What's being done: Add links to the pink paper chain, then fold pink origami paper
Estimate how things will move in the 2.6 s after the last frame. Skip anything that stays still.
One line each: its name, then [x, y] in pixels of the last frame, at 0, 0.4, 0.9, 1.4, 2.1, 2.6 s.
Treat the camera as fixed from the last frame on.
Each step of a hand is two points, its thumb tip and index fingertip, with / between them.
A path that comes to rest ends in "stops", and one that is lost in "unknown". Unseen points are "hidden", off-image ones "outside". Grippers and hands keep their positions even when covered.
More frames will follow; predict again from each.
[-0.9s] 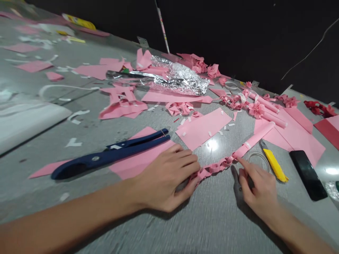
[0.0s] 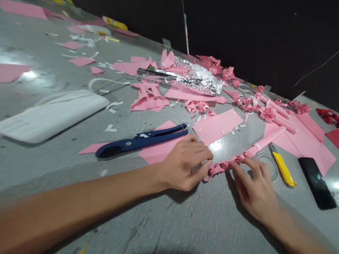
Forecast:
stack of pink paper squares: [162, 146] [162, 146] [162, 146] [162, 146] [170, 154] [151, 193]
left hand: [209, 160]/[208, 168] [209, 159]/[209, 167] [165, 97]/[187, 130] [167, 142]/[171, 129] [168, 149]/[173, 129] [146, 197]/[159, 152]
right hand: [240, 175]/[231, 162] [223, 187]/[219, 168] [241, 181]/[233, 171] stops

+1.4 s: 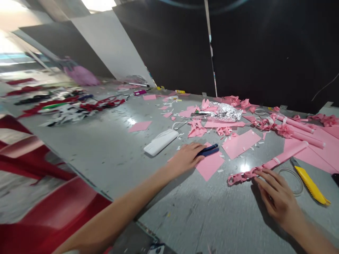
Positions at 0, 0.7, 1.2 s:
stack of pink paper squares: [209, 163] [209, 161] [200, 183]
left hand: [206, 156]/[208, 147] [207, 160]/[209, 147] [196, 191]/[202, 162]

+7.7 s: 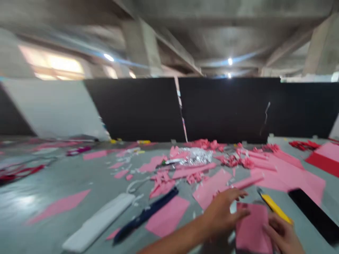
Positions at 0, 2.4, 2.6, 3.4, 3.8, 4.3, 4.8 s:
pink paper chain with rolled handle: [233, 187] [233, 187] [233, 187] [233, 187] [222, 192] stops
pink origami paper sheet: [253, 227] [248, 218] [246, 218] [249, 225] [246, 221] [239, 233] [239, 236]
left hand: [249, 219]/[249, 202] outside outside outside [226, 229]/[218, 231] outside [235, 248]/[235, 221]
right hand: [259, 226]/[260, 235] [256, 213]/[259, 221] [256, 215]/[257, 223] [257, 217]/[257, 222] [256, 216]/[254, 222] [247, 228]/[247, 239] [247, 235]/[242, 239]

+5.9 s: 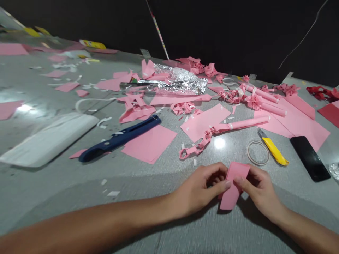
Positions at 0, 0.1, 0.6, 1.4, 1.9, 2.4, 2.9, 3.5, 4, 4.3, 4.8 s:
pink origami paper sheet: [233, 185] [233, 185] [233, 186] [230, 185] [230, 188] [226, 196] [225, 196] [226, 197] [221, 205] [211, 162] [229, 194]
left hand: [234, 183]/[233, 184] [233, 183]/[234, 186] [232, 181]/[228, 194] [227, 176]/[229, 188] [228, 177]/[224, 193] [227, 175]/[221, 190] [227, 178]/[218, 192] [224, 176]/[213, 190] [229, 173]/[223, 184] [205, 147]/[207, 156] [223, 180]/[216, 186]
right hand: [233, 178]/[230, 181] [232, 177]/[231, 182] [232, 177]/[234, 187] [235, 175]/[231, 184] [235, 174]/[237, 193] [231, 180]/[236, 200] [236, 178]/[246, 201] [231, 183]/[238, 206] [224, 189]/[238, 211] [237, 180]/[233, 199] [236, 182]/[239, 202]

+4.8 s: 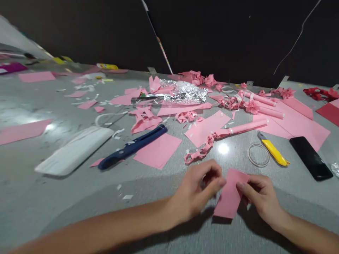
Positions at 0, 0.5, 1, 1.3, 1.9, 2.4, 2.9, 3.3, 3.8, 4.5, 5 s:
pink origami paper sheet: [231, 193] [229, 195] [229, 191] [228, 187] [217, 181] [233, 178] [232, 177] [235, 176] [236, 167] [232, 168] [230, 190]
left hand: [224, 179]/[219, 187] [230, 180]/[222, 196] [231, 179]/[225, 197] [228, 172]/[222, 189] [227, 163]/[217, 172] [230, 180]/[232, 177] [234, 183]/[234, 176] [225, 170]/[224, 175] [221, 192]/[237, 194] [227, 187]/[236, 186] [234, 179]/[230, 179]
right hand: [236, 181]/[241, 201] [232, 182]/[237, 203] [235, 177]/[240, 199] [231, 182]/[242, 208] [229, 185]/[226, 185] [236, 172]/[232, 180] [235, 170]/[233, 170] [233, 180]/[234, 186] [236, 173]/[238, 184] [232, 189]/[226, 172] [229, 185]/[223, 183]

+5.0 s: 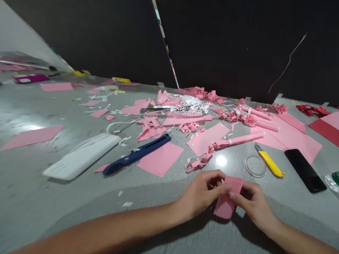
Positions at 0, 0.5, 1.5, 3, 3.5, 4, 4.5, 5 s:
left hand: [233, 186]/[228, 188] [229, 185]/[227, 195] [230, 193]/[228, 204] [228, 187]/[221, 202] [227, 190]/[224, 203] [225, 189]/[221, 201] [226, 193]/[223, 205] [225, 194]/[222, 204]
right hand: [228, 193]/[221, 191] [226, 194]/[220, 192] [230, 187]/[227, 192] [237, 183]/[235, 198] [240, 182]/[238, 200] [236, 193]/[227, 206] [232, 193]/[232, 211] [227, 198]/[228, 215]

